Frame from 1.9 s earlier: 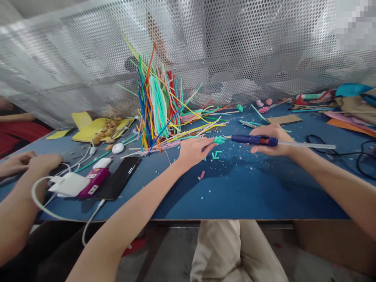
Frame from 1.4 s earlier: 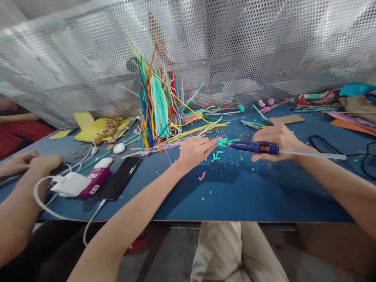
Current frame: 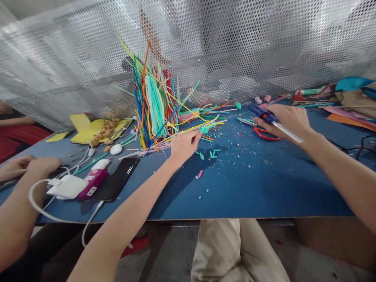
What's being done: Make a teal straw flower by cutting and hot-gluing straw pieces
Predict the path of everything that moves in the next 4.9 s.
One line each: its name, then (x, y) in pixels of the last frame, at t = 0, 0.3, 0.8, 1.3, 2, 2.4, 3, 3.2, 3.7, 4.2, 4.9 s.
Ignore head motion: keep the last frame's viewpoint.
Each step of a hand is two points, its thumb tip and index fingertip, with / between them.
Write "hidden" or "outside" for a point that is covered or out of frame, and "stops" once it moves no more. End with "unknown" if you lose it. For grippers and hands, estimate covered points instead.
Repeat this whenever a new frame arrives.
teal straw flower: (205, 129) (206, 129) (208, 129) (211, 132) (214, 133) (213, 130) (222, 140) (220, 139) (219, 137) (221, 138) (223, 142)
dark blue hot glue gun: (263, 114) (272, 121) (279, 124) stops
left hand: (203, 134)/(200, 135) (203, 133)/(202, 136) (204, 134)/(204, 131) (207, 136)/(206, 132) (209, 138)/(209, 135) (213, 137)/(208, 134) (222, 147)/(217, 147) (221, 144)/(215, 147) (216, 142)/(212, 144) (219, 143)/(216, 145) (219, 146)/(217, 145)
right hand: (258, 122)/(269, 119) (275, 123)/(280, 112) (219, 149)/(219, 149) (241, 132)/(243, 132) (247, 125)/(243, 127) (232, 134)/(234, 138) (224, 144)/(228, 148) (225, 142)/(228, 148) (239, 133)/(236, 128) (227, 141)/(225, 142) (229, 143)/(225, 143)

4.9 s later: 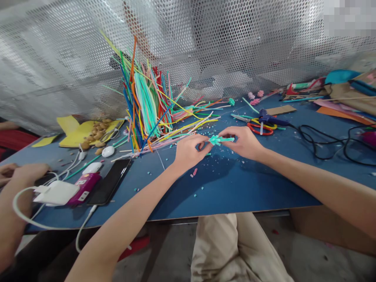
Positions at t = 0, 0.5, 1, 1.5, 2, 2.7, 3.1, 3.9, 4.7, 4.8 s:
right hand: (222, 141)/(218, 141) (249, 114)/(247, 116) (231, 133)/(229, 132) (231, 132)/(230, 130) (228, 140)/(228, 141) (226, 144)/(225, 144) (225, 143)/(225, 142) (227, 143)/(227, 139) (227, 138)/(228, 138) (228, 136)/(229, 136)

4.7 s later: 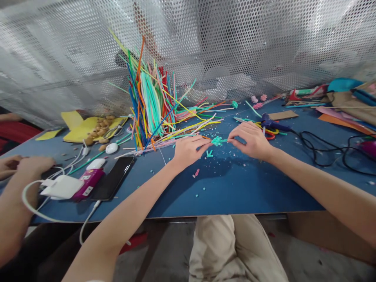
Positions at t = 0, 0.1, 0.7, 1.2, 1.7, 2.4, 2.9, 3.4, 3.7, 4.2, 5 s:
teal straw flower: (217, 141) (217, 141) (216, 141) (217, 140) (216, 140) (214, 140) stops
left hand: (211, 145)/(211, 143) (211, 145)/(210, 143) (210, 144)/(210, 143) (211, 143)/(211, 141) (209, 143)/(210, 141) (206, 142)/(207, 141) stops
right hand: (230, 141)/(231, 141) (231, 139)/(232, 139) (230, 141)/(229, 140) (232, 140)/(230, 140) (233, 138)/(232, 140) (239, 135)/(238, 136) (237, 145)/(233, 146) (235, 146)/(236, 147) (237, 143)/(239, 143) (237, 142)/(232, 144) (238, 140)/(236, 142)

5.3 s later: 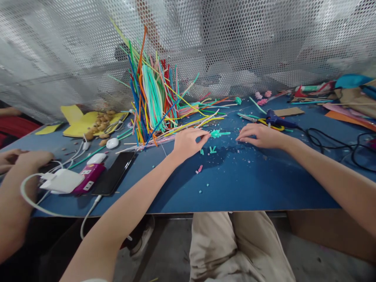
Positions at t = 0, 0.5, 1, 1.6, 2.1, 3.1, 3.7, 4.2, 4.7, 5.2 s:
right hand: (242, 141)/(238, 143) (239, 143)/(231, 141) (240, 138)/(239, 139) (242, 133)/(236, 135) (239, 141)/(232, 126) (231, 146)/(227, 137) (250, 121)/(246, 118) (235, 134)/(234, 120) (237, 136)/(236, 130) (236, 133)/(233, 134)

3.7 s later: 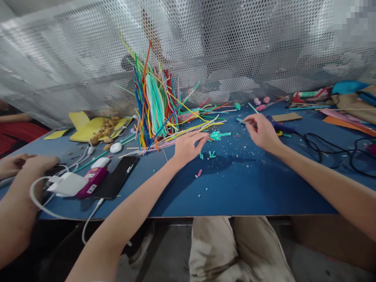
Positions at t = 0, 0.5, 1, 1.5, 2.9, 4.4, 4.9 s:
dark blue hot glue gun: (278, 126) (278, 126) (278, 126) (278, 126) (278, 126) (270, 124) hidden
left hand: (207, 139)/(209, 136) (209, 140)/(210, 139) (208, 139)/(209, 138) (210, 141)/(210, 140) (214, 144)/(213, 139) (209, 141)/(210, 139) (209, 141)/(209, 139)
right hand: (248, 127)/(244, 123) (233, 139)/(232, 126) (236, 141)/(234, 135) (234, 138)/(232, 139) (233, 139)/(234, 143) (265, 130)/(269, 119) unknown

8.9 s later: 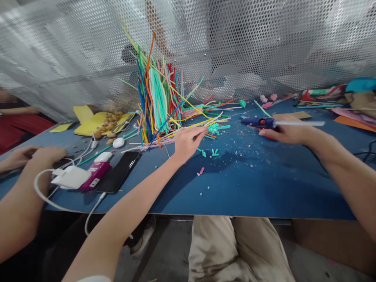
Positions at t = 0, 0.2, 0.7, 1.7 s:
dark blue hot glue gun: (262, 123) (283, 112) (301, 126) (301, 126)
right hand: (259, 130)/(267, 127) (280, 121)/(291, 113) (248, 135)/(247, 135) (215, 157)/(218, 154)

